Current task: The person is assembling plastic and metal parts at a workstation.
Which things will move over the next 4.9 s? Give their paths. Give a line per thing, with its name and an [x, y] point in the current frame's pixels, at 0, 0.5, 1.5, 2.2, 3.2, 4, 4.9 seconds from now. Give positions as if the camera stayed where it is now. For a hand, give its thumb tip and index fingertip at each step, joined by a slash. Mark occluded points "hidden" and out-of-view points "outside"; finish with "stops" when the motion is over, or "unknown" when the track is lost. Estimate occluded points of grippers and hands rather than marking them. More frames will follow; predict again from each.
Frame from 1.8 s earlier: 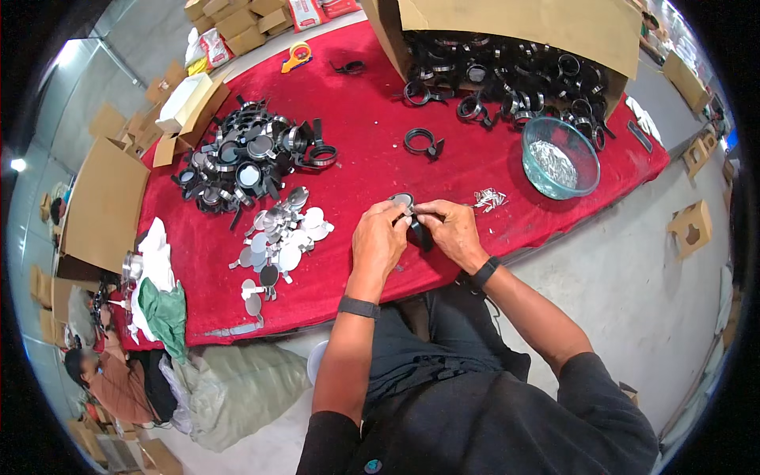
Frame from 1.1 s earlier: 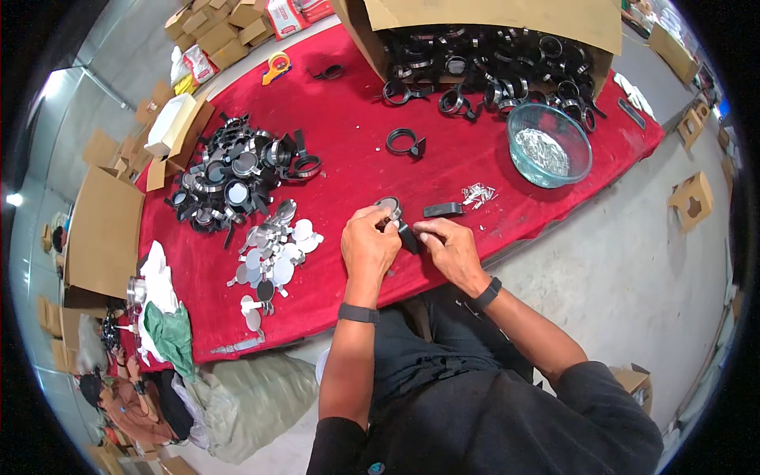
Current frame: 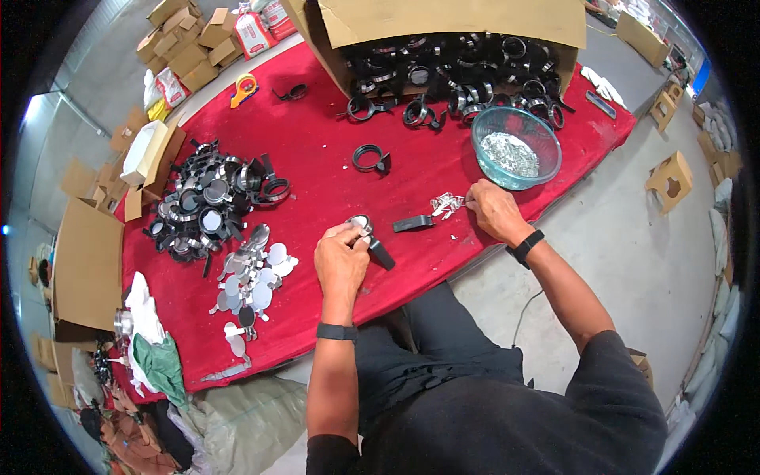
black L-shaped plastic tool: [413, 223] [413, 223] [413, 223] [413, 223] [390, 221] [383, 223] [410, 223]
small metal hinge pin: [467, 203] [377, 234] [363, 235] [363, 235] hidden hidden hidden
left hand: [363, 240]/[358, 228] [359, 240]/[356, 228] [356, 242]/[353, 228] [355, 242]/[353, 229] [384, 247]/[359, 225] [375, 238]/[368, 221] [367, 258]/[344, 230]
right hand: [473, 203]/[473, 199] [392, 236]/[383, 231] [373, 232]/[364, 230] [371, 234]/[369, 232] [396, 227]/[395, 219] [375, 234]/[388, 225] [409, 230]/[419, 231]

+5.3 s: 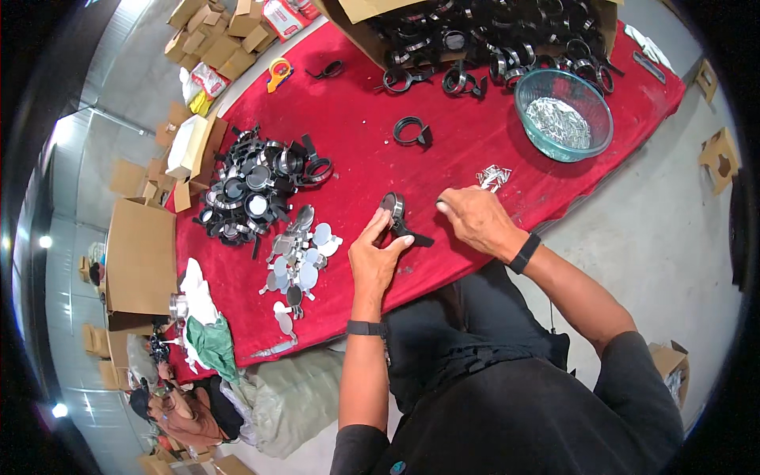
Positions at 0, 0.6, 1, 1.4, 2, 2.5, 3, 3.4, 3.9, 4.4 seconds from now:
black ring handle with metal lid: [398, 217] [403, 200] [402, 201] [408, 210] [399, 209] [377, 210] hidden hidden hidden hidden
black ring handle with steel band: [412, 132] [412, 132] [412, 132] [412, 132] [412, 132] [412, 132] [412, 132] [416, 141] [407, 206] [413, 206]
left hand: [410, 238]/[386, 211] [418, 215]/[405, 195] [416, 213]/[405, 195] [418, 222]/[397, 197] [403, 249]/[385, 203] [388, 262]/[359, 243] [384, 263]/[368, 256] [380, 264]/[364, 256] [333, 250]/[325, 229] [332, 246]/[329, 239]
right hand: [441, 205]/[449, 204] [412, 211]/[425, 202] [417, 213]/[425, 209] [437, 201]/[448, 201] [420, 264]/[417, 252] [393, 227]/[398, 224] [389, 142]/[382, 122] [428, 147]/[426, 147] [428, 229]/[439, 230] [435, 232]/[439, 227]

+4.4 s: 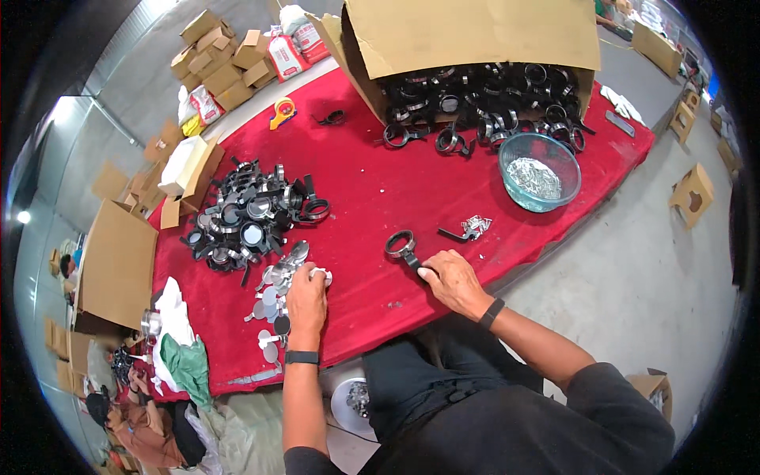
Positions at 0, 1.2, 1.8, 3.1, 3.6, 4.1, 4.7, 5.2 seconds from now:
black ring handle with steel band: [404, 249] [406, 251] [398, 256] [395, 260] [390, 261] [385, 266] [382, 282] [384, 281]
round metal lid with tab: [324, 278] [451, 265] [391, 251] [394, 252] [390, 255] [386, 255] [380, 265] [383, 263]
left hand: [324, 281]/[322, 274] [393, 260]/[389, 240] [398, 265]/[381, 248] [398, 266]/[386, 246] [392, 268]/[384, 252] [399, 292]/[382, 260] [396, 303]/[378, 270] [400, 298]/[378, 267]
right hand: [423, 272]/[426, 269] [463, 275]/[462, 261] [410, 246]/[410, 237] [407, 257]/[406, 253] [396, 244]/[408, 247] [396, 260]/[401, 252] [552, 178]/[546, 164] [531, 212]/[514, 178]

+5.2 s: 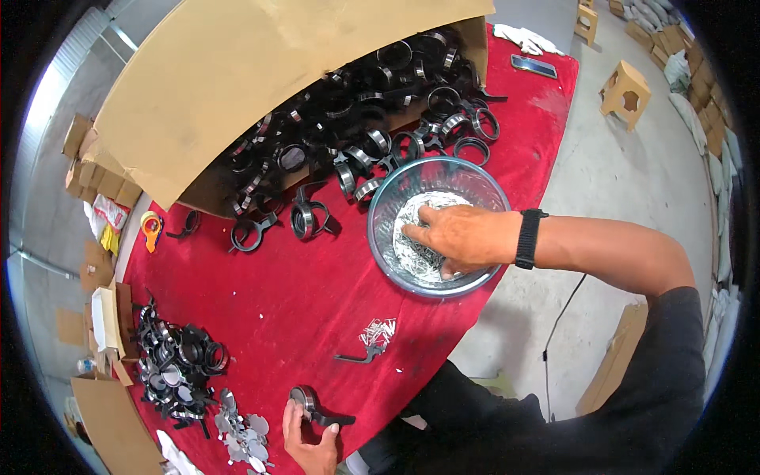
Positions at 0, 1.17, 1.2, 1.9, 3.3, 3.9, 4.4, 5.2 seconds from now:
handful of metal pins: hidden hidden hidden [426, 245] [436, 207] [409, 237] [370, 369] [369, 375]
left hand: [335, 425]/[298, 405] [336, 422]/[300, 402] [336, 422]/[300, 402] [336, 421]/[300, 399] [335, 419]/[300, 398] [334, 419]/[299, 399] [338, 413]/[302, 395] [339, 408]/[302, 392]
right hand: [449, 270]/[409, 233] [461, 250]/[448, 236] [460, 249]/[449, 236] [444, 255]/[429, 246] [435, 215]/[433, 205] [404, 247]/[410, 242] [381, 355]/[375, 342] [391, 361]/[378, 350]

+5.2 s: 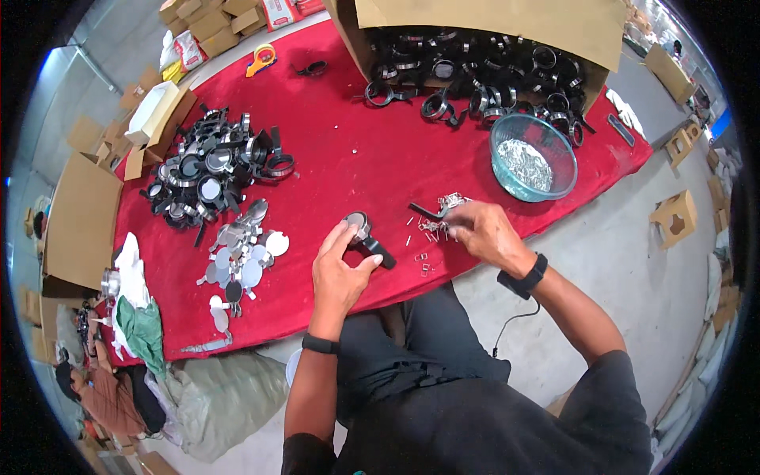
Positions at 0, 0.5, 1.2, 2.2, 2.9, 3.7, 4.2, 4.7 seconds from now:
small wire spring clip: [425, 268] [425, 269] [412, 242] [359, 223] hidden hidden hidden hidden
left hand: [374, 260]/[352, 227] [376, 254]/[358, 222] [365, 243]/[352, 212] [357, 228]/[356, 208] stops
right hand: [453, 232]/[448, 218] [430, 281]/[425, 269] [420, 246]/[417, 240] [374, 226]/[366, 223] [379, 215]/[375, 209] [419, 235]/[421, 229] [417, 235]/[414, 228] [410, 217]/[400, 215]

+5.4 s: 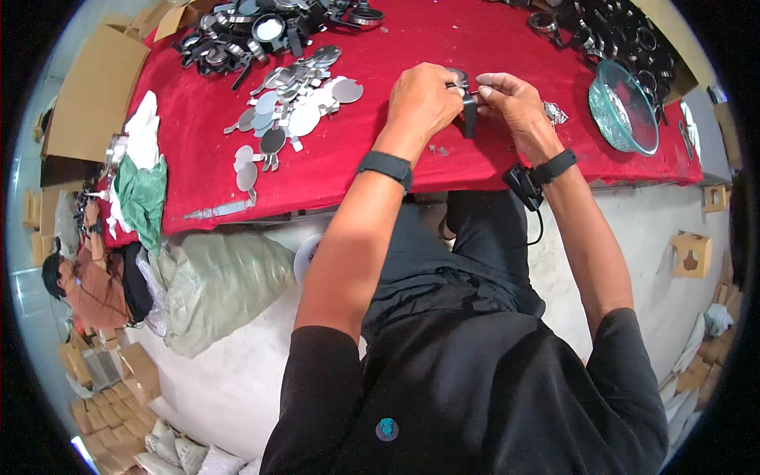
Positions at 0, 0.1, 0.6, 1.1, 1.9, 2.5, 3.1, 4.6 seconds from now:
black ring handle with steel band: [465, 100] [464, 98] [456, 100] [452, 104] [429, 91] [416, 79] [431, 81] [454, 101]
round metal lid with tab: [457, 78] [457, 77] [449, 80] [448, 80] [424, 78] hidden hidden [451, 79]
small metal hinge pin: [474, 93] [473, 90] [457, 95] [452, 96] hidden hidden hidden [456, 99]
left hand: [454, 90]/[455, 78] [456, 86]/[456, 80] [446, 96]/[447, 80] [443, 97]/[443, 79] [413, 95]/[415, 77] [405, 80]/[403, 64] [420, 88]/[426, 79] [445, 100]/[445, 83]
right hand: [479, 88]/[473, 79] [479, 86]/[473, 79] [467, 92]/[462, 84] [458, 94]/[454, 88] [448, 91]/[444, 86] [439, 78]/[437, 74] [447, 82]/[442, 75] [465, 97]/[460, 90]

